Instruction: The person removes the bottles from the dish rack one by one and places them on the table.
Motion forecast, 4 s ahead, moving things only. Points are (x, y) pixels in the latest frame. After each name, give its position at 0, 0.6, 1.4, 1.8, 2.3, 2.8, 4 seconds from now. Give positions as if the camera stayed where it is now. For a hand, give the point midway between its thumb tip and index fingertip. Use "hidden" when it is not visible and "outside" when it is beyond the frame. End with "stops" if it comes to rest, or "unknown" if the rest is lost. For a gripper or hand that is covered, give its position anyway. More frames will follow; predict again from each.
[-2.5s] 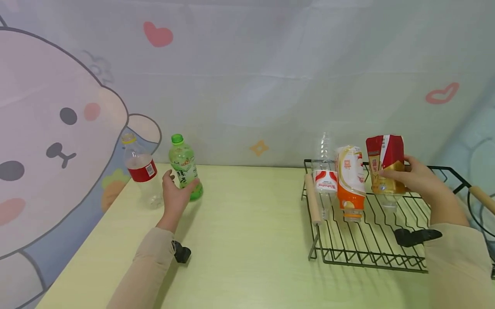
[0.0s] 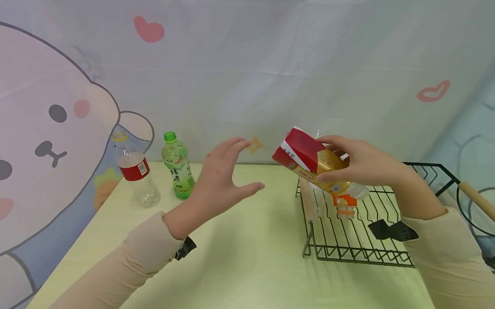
red and gold labeled tea bottle: hidden (295, 172) (294, 188) (294, 191) (293, 193) (290, 195) (271, 174)

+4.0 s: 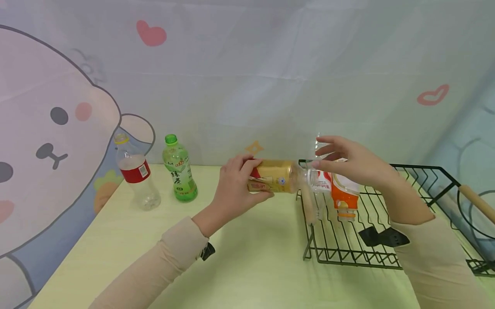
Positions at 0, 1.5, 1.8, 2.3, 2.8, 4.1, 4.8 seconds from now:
red and gold labeled tea bottle: (271, 176) (238, 157) (232, 157) (227, 157) (223, 162) (220, 167) (220, 167)
left hand: (264, 178) (236, 161) (231, 160) (227, 161) (223, 164) (220, 170) (220, 171)
right hand: (308, 152) (347, 152) (349, 154) (349, 161) (344, 167) (338, 174) (338, 175)

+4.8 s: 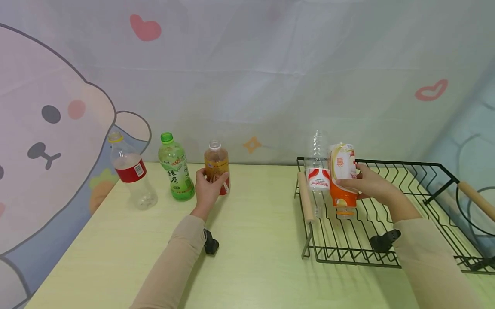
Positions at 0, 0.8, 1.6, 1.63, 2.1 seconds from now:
orange and white labeled bottle: (343, 179) (350, 172) (354, 155) (354, 154) (345, 150)
right hand: (336, 172) (344, 165) (349, 149) (349, 148) (343, 144)

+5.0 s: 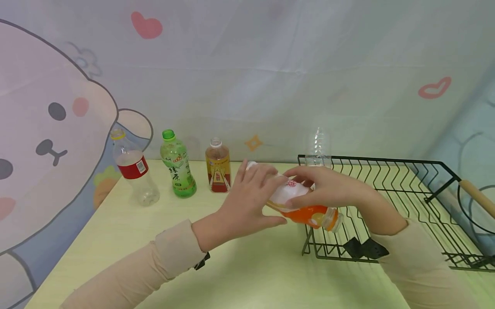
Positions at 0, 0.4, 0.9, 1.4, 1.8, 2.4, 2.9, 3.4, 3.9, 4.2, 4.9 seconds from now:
orange and white labeled bottle: (292, 197) (289, 199) (287, 200) (286, 195) (284, 188) (278, 168) (268, 151) (263, 152) (259, 158) (257, 161) (252, 165)
left hand: (283, 197) (280, 199) (280, 199) (280, 194) (278, 187) (273, 170) (265, 156) (262, 157) (257, 162) (256, 164) (252, 166)
right hand: (281, 189) (278, 191) (277, 193) (281, 184) (291, 167) (319, 134) (325, 137) (323, 144) (322, 149) (321, 152) (318, 159)

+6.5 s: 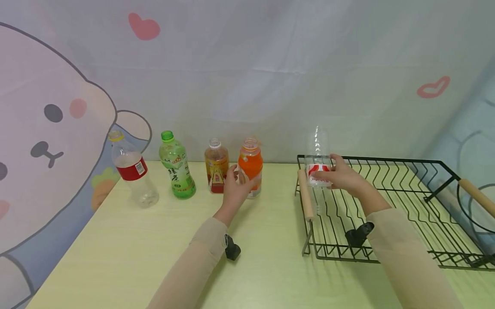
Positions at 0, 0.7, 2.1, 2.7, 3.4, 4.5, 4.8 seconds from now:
clear water bottle with red and white label: (319, 168) (327, 153) (301, 175) (295, 192) (286, 205) (271, 200) (258, 194)
left hand: (246, 169) (237, 170) (266, 172) (274, 187) (273, 198) (262, 197) (249, 193)
right hand: (315, 163) (324, 149) (295, 172) (288, 187) (280, 196) (277, 190) (288, 175)

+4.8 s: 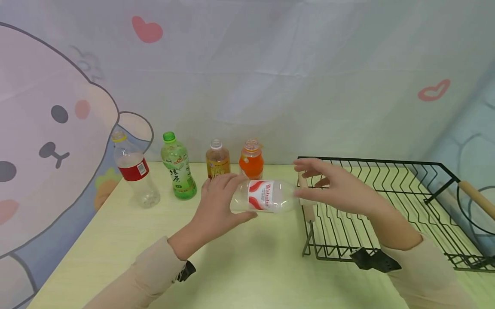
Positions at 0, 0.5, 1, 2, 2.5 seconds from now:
clear water bottle with red and white label: (259, 195) (227, 184) (198, 180) (172, 186) (169, 189)
left hand: (250, 194) (221, 188) (199, 186) (176, 192) (174, 193)
right hand: (289, 176) (314, 172) (316, 192) (301, 217) (300, 221)

